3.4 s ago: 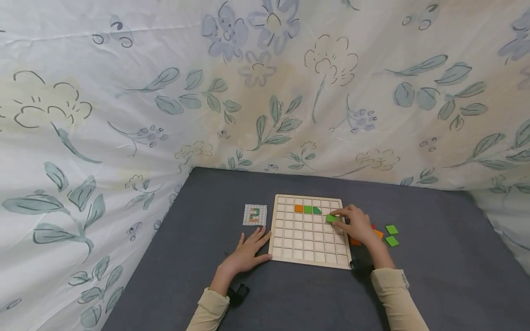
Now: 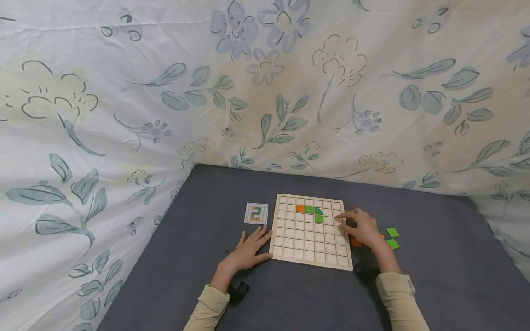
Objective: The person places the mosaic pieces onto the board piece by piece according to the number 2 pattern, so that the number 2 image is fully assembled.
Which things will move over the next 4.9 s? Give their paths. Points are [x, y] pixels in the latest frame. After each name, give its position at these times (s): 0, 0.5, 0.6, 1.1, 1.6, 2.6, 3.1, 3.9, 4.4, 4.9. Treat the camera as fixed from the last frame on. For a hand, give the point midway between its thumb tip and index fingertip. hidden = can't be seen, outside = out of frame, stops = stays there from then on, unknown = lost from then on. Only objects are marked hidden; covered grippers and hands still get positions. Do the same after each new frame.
dark green quarter-circle tile: hidden hidden hidden [361, 235] [361, 235] [362, 235] [362, 233] [354, 230] [344, 229] [336, 227]
right hand: [341, 223] [350, 223] [352, 223] [363, 228] [367, 233] [364, 236] [364, 233] [356, 231] [347, 230] [338, 229]

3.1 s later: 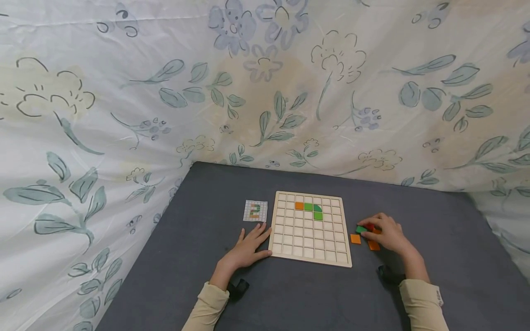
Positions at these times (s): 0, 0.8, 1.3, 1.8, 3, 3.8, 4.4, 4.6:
dark green quarter-circle tile: [361, 230] [353, 227] [343, 226] [335, 225] [322, 223] stops
right hand: [363, 230] [355, 228] [346, 227] [337, 226] [322, 224] stops

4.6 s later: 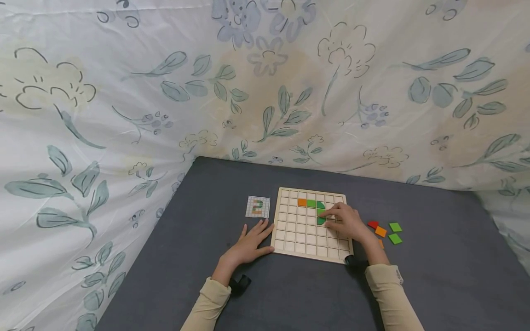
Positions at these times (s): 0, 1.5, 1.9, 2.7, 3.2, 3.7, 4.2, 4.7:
right hand: [325, 222] [348, 224] [356, 224] [375, 224] [382, 224] [392, 225] [399, 227] [400, 227]

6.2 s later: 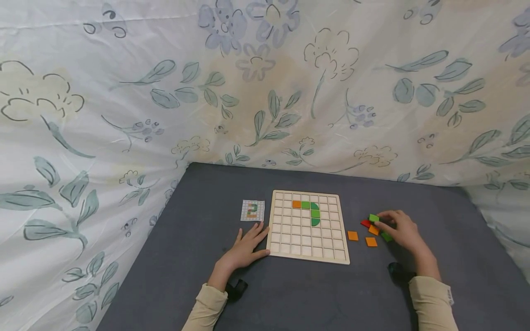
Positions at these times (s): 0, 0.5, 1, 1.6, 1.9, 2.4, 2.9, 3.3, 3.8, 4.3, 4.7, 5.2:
light green square tile: [374, 218] [365, 217] [357, 216] [344, 216] [337, 216] [328, 216] [320, 216] [313, 216] [307, 219] stops
right hand: [379, 220] [372, 220] [363, 219] [349, 220] [343, 220] [332, 220] [324, 218] [316, 219] [311, 222] stops

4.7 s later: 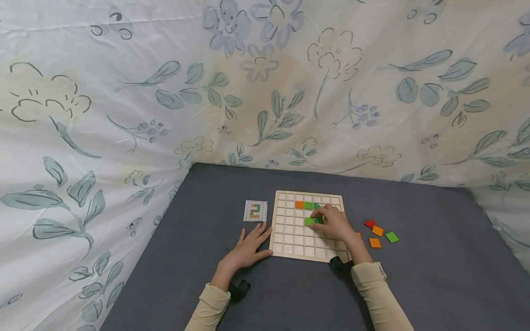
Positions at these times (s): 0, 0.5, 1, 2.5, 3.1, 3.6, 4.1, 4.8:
right hand: [312, 223] [314, 223] [318, 222] [345, 220] [357, 220] [367, 223] [375, 226] [373, 227]

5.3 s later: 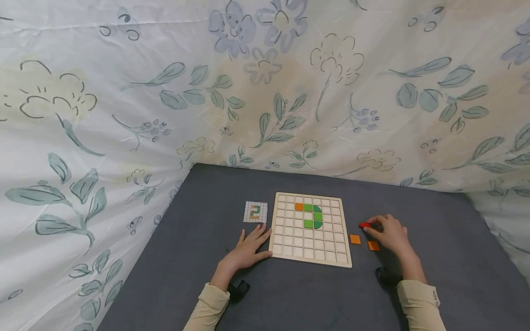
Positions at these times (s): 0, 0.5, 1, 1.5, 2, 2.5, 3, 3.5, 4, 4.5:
red quarter-circle tile: [365, 225] [357, 223] [346, 221] [335, 220] [326, 221] [319, 220] [312, 220] [306, 221] [301, 222] [299, 223]
right hand: [370, 228] [362, 225] [350, 224] [339, 223] [329, 223] [322, 223] [315, 223] [308, 223] [304, 224] [301, 225]

